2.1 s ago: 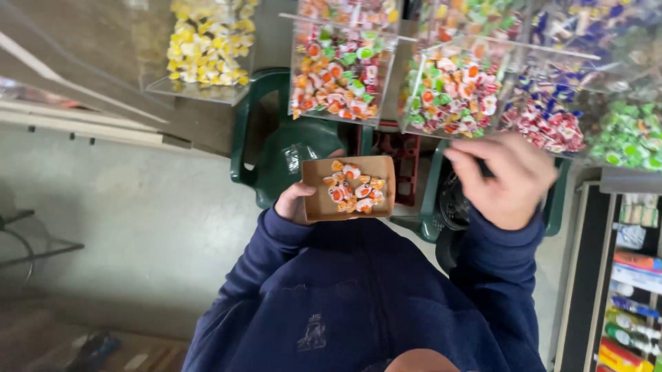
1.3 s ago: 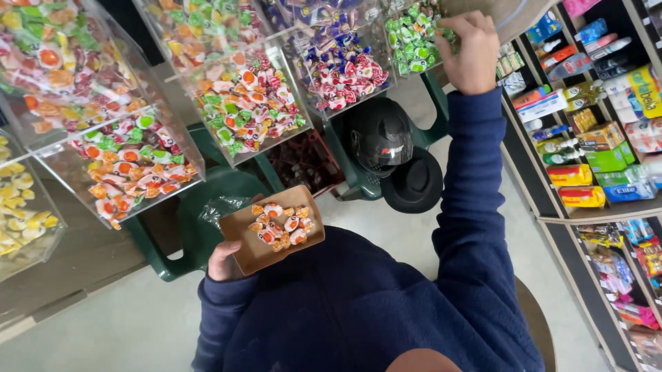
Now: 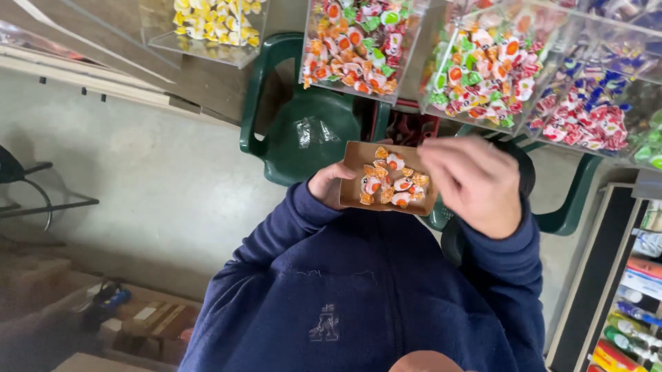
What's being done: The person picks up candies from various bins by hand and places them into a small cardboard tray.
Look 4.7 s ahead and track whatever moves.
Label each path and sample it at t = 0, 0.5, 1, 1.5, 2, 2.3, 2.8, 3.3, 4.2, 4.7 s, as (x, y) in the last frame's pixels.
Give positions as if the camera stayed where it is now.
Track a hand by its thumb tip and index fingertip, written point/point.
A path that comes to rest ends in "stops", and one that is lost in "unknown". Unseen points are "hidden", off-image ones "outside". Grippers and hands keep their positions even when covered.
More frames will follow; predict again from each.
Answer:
small cardboard tray: (391, 179) (355, 151) (361, 155) (358, 153) (359, 155) (359, 154) (359, 154) (361, 158) (358, 159) (354, 155)
orange wrapped candy: hidden hidden (392, 101) (368, 127) hidden hidden hidden hidden hidden hidden
orange wrapped candy: hidden hidden hidden hidden (370, 90) (368, 111) hidden hidden hidden hidden
left hand: (351, 173)/(389, 144) (315, 150)/(350, 126) (323, 148)/(357, 131) (321, 147)/(356, 128) (321, 150)/(355, 128) (321, 150)/(353, 126) (320, 150)/(357, 131) (322, 154)/(358, 136) (318, 157)/(355, 144) (313, 156)/(352, 139)
right hand: (427, 156)/(425, 148) (388, 81)/(381, 71) (382, 114)/(386, 95) (368, 128)/(380, 106) (368, 96)/(372, 81) (368, 121)/(376, 102) (370, 124)/(380, 102) (382, 89)/(389, 76) (350, 79)/(345, 61) (339, 93)/(343, 72)

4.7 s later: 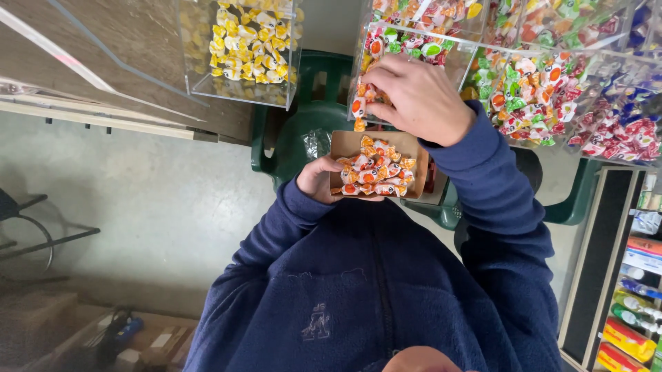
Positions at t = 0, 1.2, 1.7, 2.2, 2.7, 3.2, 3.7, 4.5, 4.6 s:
small cardboard tray: (379, 164) (363, 164) (371, 160) (370, 161) (362, 162) (367, 164) stops
orange wrapped candy: hidden hidden hidden hidden hidden hidden hidden (382, 79) (369, 111)
left hand: (339, 168)/(375, 148) (323, 167)/(367, 137) (331, 164)/(369, 140) (330, 164)/(370, 151) (323, 168)/(358, 140) (329, 168)/(364, 147) stops
right hand: (367, 105)/(371, 85) (343, 111)/(346, 61) (357, 113)/(355, 89) (380, 125)/(384, 102) (361, 118)/(365, 99) (386, 87)/(385, 74) (380, 73)/(386, 64) (377, 84)/(389, 79) (373, 117)/(386, 107)

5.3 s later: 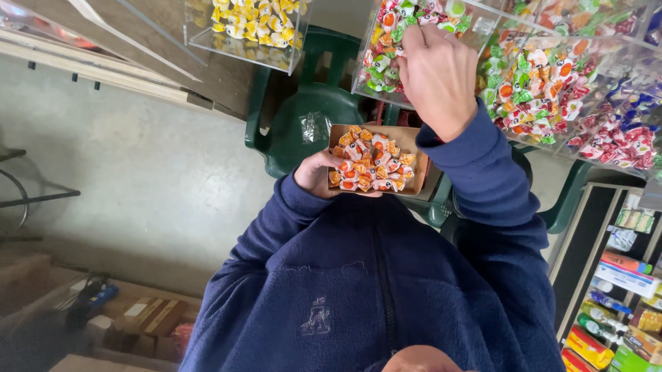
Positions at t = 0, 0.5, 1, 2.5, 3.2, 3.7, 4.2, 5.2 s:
small cardboard tray: (376, 160) (379, 161) (375, 159) (433, 183) (447, 188) (424, 180) (419, 177) (423, 181)
left hand: (340, 162)/(375, 144) (342, 164)/(377, 144) (338, 162)/(372, 139) (341, 59)/(344, 47) (352, 33)/(343, 21) (417, 190)/(426, 187) (392, 192)/(396, 137) (406, 41)/(401, 31)
right hand: (405, 56)/(417, 52) (398, 64)/(403, 57) (416, 78)/(420, 75) (479, 212)/(468, 181) (493, 218)/(474, 191) (464, 204)/(453, 179) (461, 203)/(450, 177) (467, 207)/(453, 185)

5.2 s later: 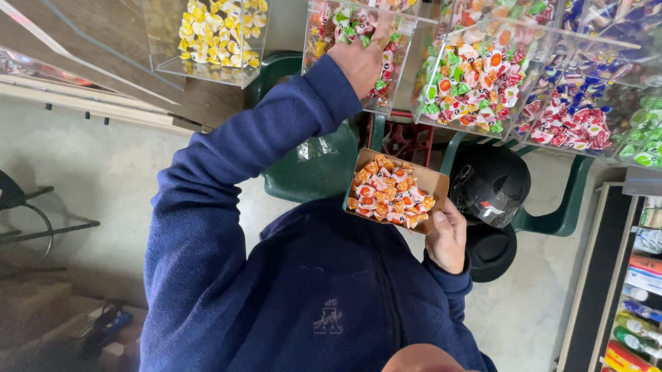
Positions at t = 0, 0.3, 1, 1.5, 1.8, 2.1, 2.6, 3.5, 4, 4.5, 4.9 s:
small cardboard tray: (397, 190) (390, 187) (386, 186) (388, 189) (386, 190) (387, 192) (407, 194) (417, 199) (327, 184) (317, 193) (320, 195)
left hand: (371, 67)/(366, 60) (359, 124)/(371, 117) (362, 70)/(366, 43) (359, 48)/(357, 42) (360, 46)/(358, 37) (357, 43)/(357, 40) (440, 110)/(446, 105) (380, 166)/(373, 144) (296, 186)/(325, 156) (288, 189)/(316, 166) (287, 188)/(313, 179)
right hand: (439, 211)/(427, 192) (434, 208)/(421, 190) (428, 203)/(415, 184) (431, 207)/(421, 188) (429, 209)/(418, 188) (429, 212)/(419, 193) (447, 217)/(436, 196) (464, 212)/(451, 188) (388, 122)/(385, 105) (399, 81)/(386, 70) (413, 70)/(415, 67)

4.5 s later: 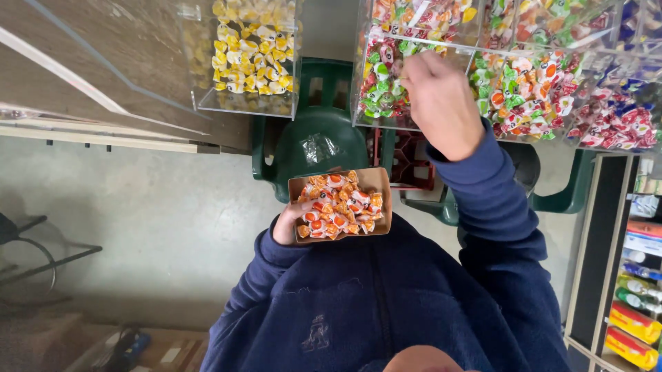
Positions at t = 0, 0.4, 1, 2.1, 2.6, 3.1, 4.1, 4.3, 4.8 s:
small cardboard tray: (339, 205) (340, 204) (335, 203) (331, 204) (368, 214) (368, 221) (350, 204) (341, 204) (343, 207)
handful of green wrapped candies: hidden (436, 74) (437, 91) (432, 135) outside hidden hidden hidden hidden
left hand: (309, 205)/(334, 176) (306, 201)/(331, 187) (304, 202)/(323, 182) (304, 203)/(326, 177) (346, 205)/(369, 193) (346, 217)/(363, 196) (323, 205)/(343, 183) (313, 206)/(333, 182) (314, 204)/(336, 187)
right hand: (421, 84)/(407, 73) (439, 74)/(441, 70) (435, 89)/(438, 87) (412, 141)/(426, 123) outside outside (394, 110)/(380, 90) (417, 104)/(411, 88) (421, 126)/(405, 108)

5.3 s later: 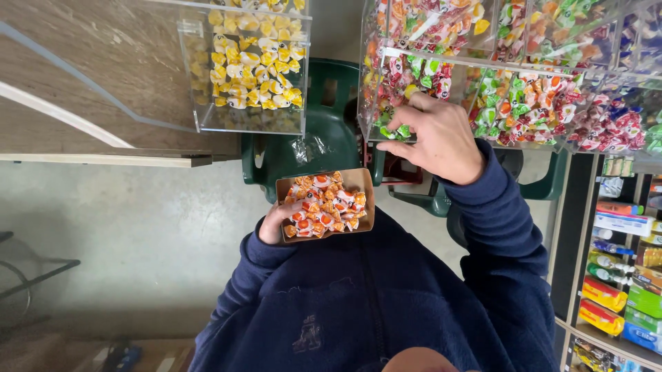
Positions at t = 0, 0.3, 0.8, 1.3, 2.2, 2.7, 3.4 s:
small cardboard tray: (325, 205) (320, 202) (337, 203) (358, 203) (351, 209) (351, 210) (352, 195)
green wrapped candy: (395, 130) (405, 138) (564, 168) outside hidden hidden hidden
left hand: (295, 206)/(316, 181) (290, 204)/(312, 183) (313, 197)/(336, 181) (330, 198)/(351, 183) (325, 204)/(345, 186) (324, 198)/(341, 192) (338, 193)/(334, 187)
right hand: (384, 146)/(397, 126) (398, 149)/(407, 137) (562, 170)/(549, 165) outside (414, 200)/(408, 175) (390, 217)/(383, 197) (373, 197)/(375, 193)

